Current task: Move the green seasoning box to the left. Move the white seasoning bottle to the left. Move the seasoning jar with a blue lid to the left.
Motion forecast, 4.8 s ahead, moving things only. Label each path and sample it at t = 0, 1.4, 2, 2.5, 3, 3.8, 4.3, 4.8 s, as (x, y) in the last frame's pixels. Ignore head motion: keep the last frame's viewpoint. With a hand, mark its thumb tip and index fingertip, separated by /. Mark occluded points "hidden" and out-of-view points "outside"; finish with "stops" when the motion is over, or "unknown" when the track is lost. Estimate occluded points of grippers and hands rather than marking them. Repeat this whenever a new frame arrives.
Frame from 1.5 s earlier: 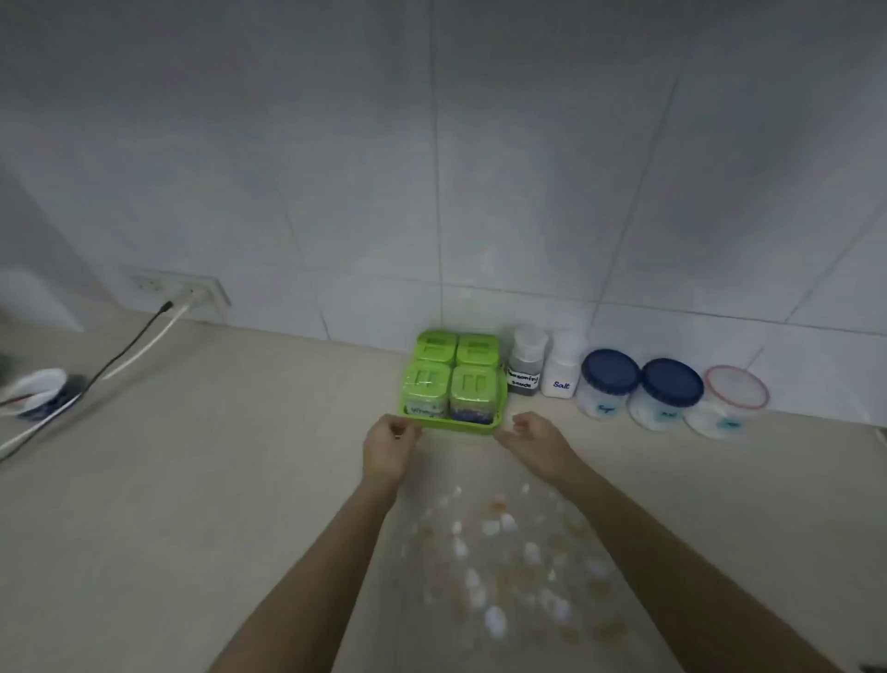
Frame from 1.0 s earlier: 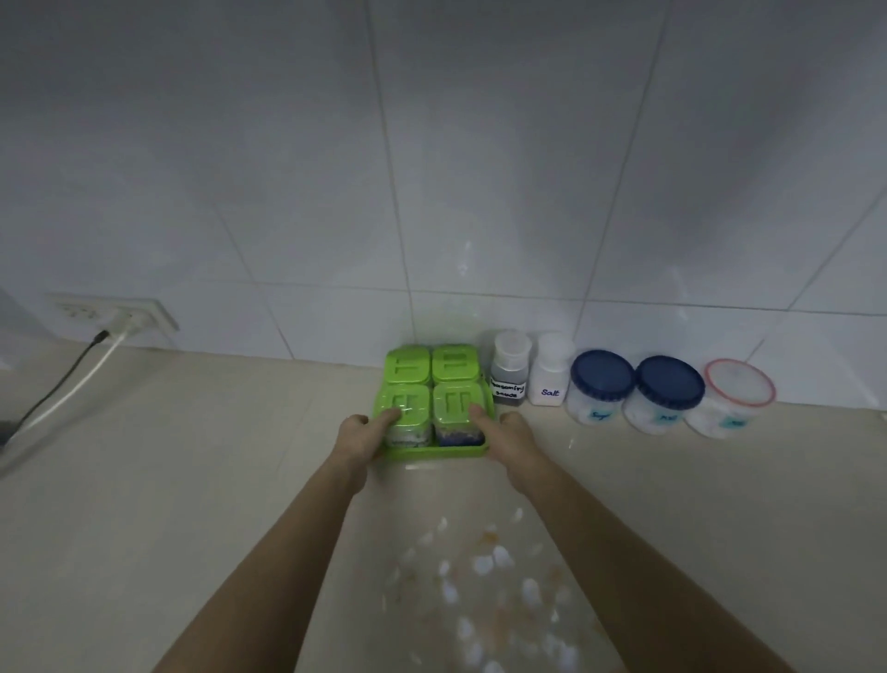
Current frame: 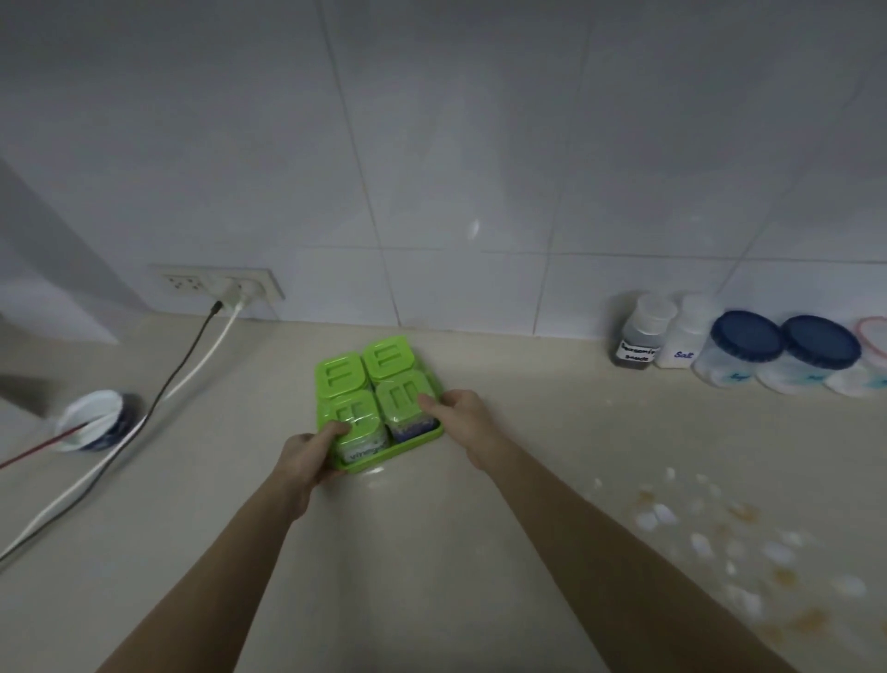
green seasoning box: (377, 404) (358, 405) stops
white-capped bottle of dark seasoning: (643, 333) (653, 341) (494, 363) (447, 345) (442, 338) stops
white salt bottle: (687, 333) (685, 335) (573, 351) (480, 341) (476, 334) (482, 327) stops
seasoning jar with blue lid: (737, 348) (737, 348) (737, 348) (737, 348) (737, 348) (737, 348) (748, 353) (623, 376)
seasoning jar with blue lid: (809, 354) (809, 354) (809, 354) (809, 354) (809, 354) (809, 354) (800, 354) (734, 376)
left hand: (349, 428)/(346, 444) (657, 343)/(656, 305) (506, 359)/(489, 327) (448, 340)/(437, 310) (451, 329)/(433, 294) (742, 368)/(728, 337) (774, 376)/(754, 322) (657, 399)/(627, 347)
right hand: (420, 399)/(423, 413) (699, 326)/(692, 292) (581, 345)/(576, 306) (481, 333)/(478, 303) (479, 334)/(478, 300) (838, 383)/(851, 331) (826, 368)/(820, 327) (754, 407)/(744, 347)

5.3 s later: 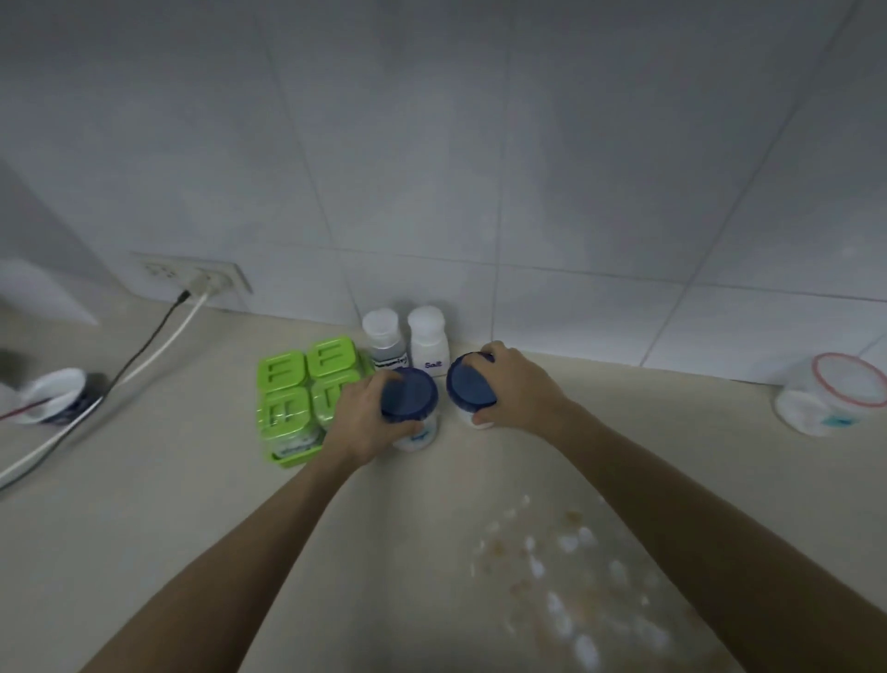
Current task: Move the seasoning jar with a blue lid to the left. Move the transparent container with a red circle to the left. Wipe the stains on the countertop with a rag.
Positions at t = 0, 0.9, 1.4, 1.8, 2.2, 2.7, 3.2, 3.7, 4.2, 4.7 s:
seasoning jar with blue lid: (410, 407) (399, 380) stops
seasoning jar with blue lid: (471, 389) (459, 369) stops
transparent container with red rim: (832, 394) (832, 394) (832, 394) (832, 394) (813, 393) (632, 414) (437, 427) stops
left hand: (423, 427)/(399, 381) (464, 417)/(462, 416) (713, 505)/(690, 473) (757, 483)/(734, 434) (757, 476)/(721, 430) (579, 493)/(552, 461) (396, 528)/(387, 506) (426, 588)/(429, 552) outside outside
right hand: (473, 420)/(468, 362) (544, 414)/(567, 381) (798, 496)/(817, 455) (827, 417)/(851, 364) (813, 408)/(835, 362) (636, 443)/(637, 378) (422, 462)/(446, 402) (479, 577)/(504, 509) outside outside

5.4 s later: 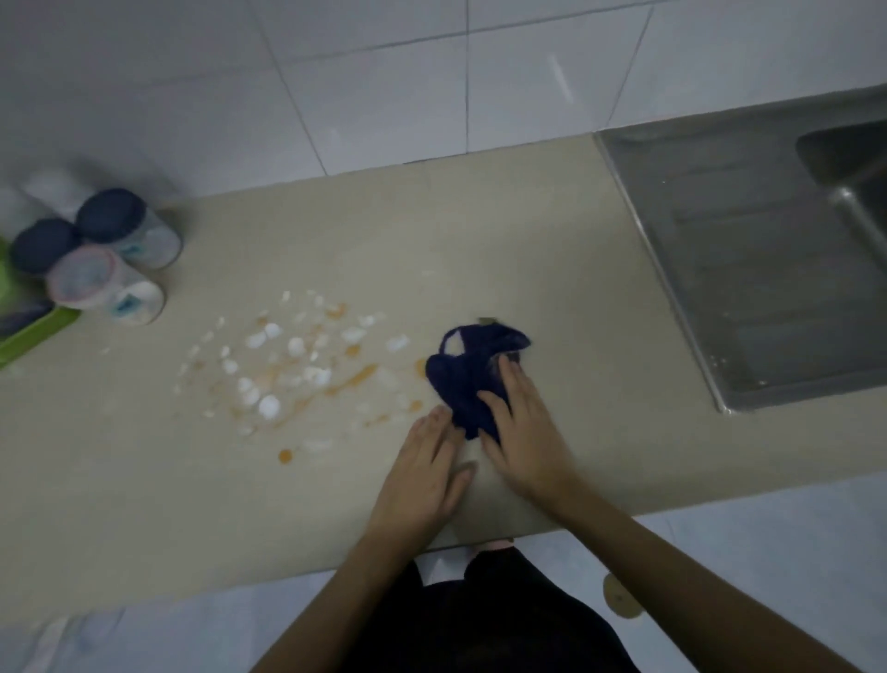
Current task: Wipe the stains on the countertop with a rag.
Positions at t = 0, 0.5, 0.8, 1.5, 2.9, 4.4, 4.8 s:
dark blue rag: (474, 372) (467, 383) (409, 372) (390, 381) (291, 327) (350, 292) (264, 364)
left hand: (472, 464)/(463, 423) (254, 465)/(249, 433) (215, 456)/(211, 422) (131, 453)/(119, 424) (135, 450)/(113, 420) (101, 447)/(75, 427) (211, 405)/(194, 369)
right hand: (484, 424)/(483, 384) (474, 419)/(472, 383) (384, 412)/(398, 386) (365, 424)/(389, 395) (277, 351)/(283, 325) (334, 318)/(338, 294) (264, 388)/(266, 357)

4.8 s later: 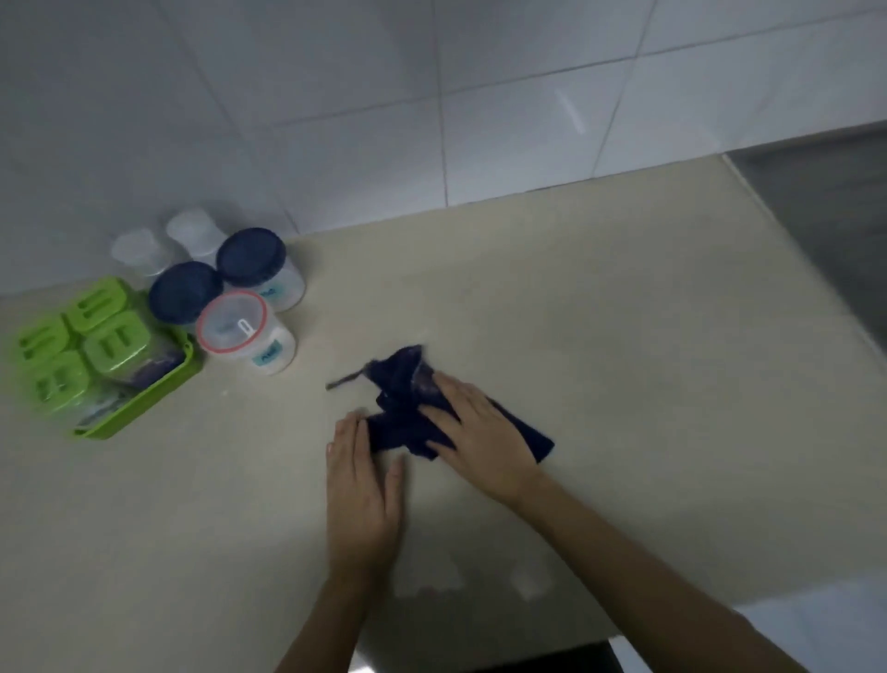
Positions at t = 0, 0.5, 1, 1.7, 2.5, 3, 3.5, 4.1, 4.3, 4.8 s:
dark blue rag: (419, 407) (554, 344) (540, 313) (426, 353) (452, 393) (523, 362) (678, 406) (527, 443) (560, 420) (449, 461)
left hand: (398, 457)/(368, 416) (399, 457)/(361, 423) (399, 462)/(369, 431) (394, 463)/(362, 433) (398, 463)/(363, 427) (397, 461)/(360, 428) (399, 461)/(363, 429) (325, 500)/(301, 461) (318, 499)/(295, 461) (315, 493)/(286, 459)
right hand: (435, 435)/(428, 400) (536, 373)/(547, 341) (560, 351)/(558, 315) (450, 375)/(447, 342) (468, 426)/(469, 390) (506, 400)/(522, 371) (678, 444)/(688, 411) (556, 475)/(545, 436) (562, 465)/(562, 421) (486, 493)/(473, 457)

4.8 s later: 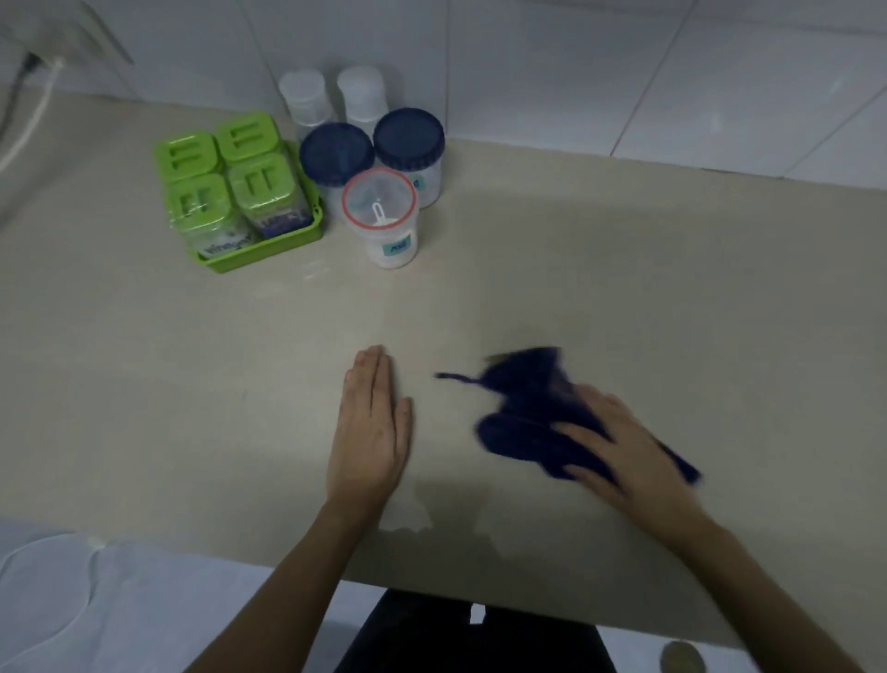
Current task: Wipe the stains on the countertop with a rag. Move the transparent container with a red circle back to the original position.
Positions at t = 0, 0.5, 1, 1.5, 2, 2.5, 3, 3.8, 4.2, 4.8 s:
transparent container with red rim: (383, 216) (383, 216) (383, 216) (383, 216) (383, 216) (383, 216) (388, 217) (605, 269) (764, 266) (836, 183)
dark blue rag: (541, 413) (519, 360) (590, 427) (876, 472) outside outside stops
left hand: (403, 397)/(383, 355) (409, 402)/(385, 360) (592, 458)/(568, 402) (831, 490)/(789, 425) (818, 487)/(785, 431) (478, 381)/(454, 351) (406, 349)/(388, 318) (494, 308)/(478, 280) (661, 297)/(640, 274) (668, 301)/(641, 284)
right hand: (565, 457)/(558, 418) (516, 407)/(521, 369) (629, 485)/(624, 447) outside outside (612, 401)/(606, 374) (378, 253)/(389, 193) (602, 292)/(641, 233) (776, 281)/(831, 229) (848, 190)/outside

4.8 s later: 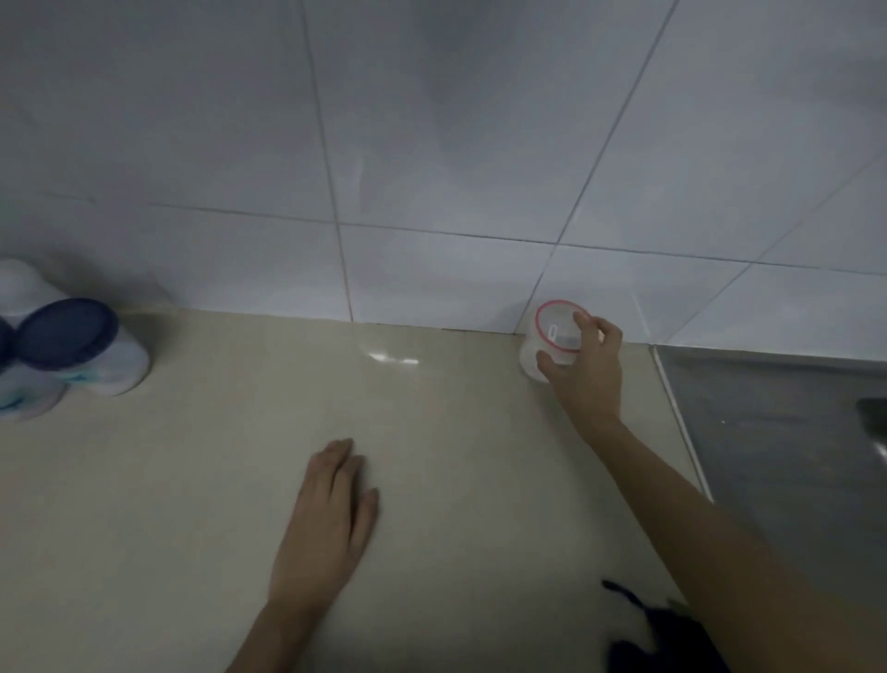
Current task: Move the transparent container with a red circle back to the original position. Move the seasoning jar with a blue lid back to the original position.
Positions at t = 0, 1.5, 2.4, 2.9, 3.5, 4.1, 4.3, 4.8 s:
seasoning jar with blue lid: (19, 382) (19, 382) (19, 382) (19, 382) (19, 382) (19, 382) (19, 382) outside
seasoning jar with blue lid: (83, 346) (95, 339) (481, 388) (492, 347) (504, 336) stops
left hand: (372, 493)/(360, 467) (31, 562)/(30, 519) (320, 556)/(335, 513) (392, 540)/(389, 516) (359, 553)/(348, 510) (11, 578)/(12, 534) outside outside
right hand: (540, 358)/(576, 319) (50, 377)/(54, 311) (465, 417)/(479, 365) (499, 384)/(505, 339) (470, 409)/(466, 370) (4, 474)/(3, 409) outside outside

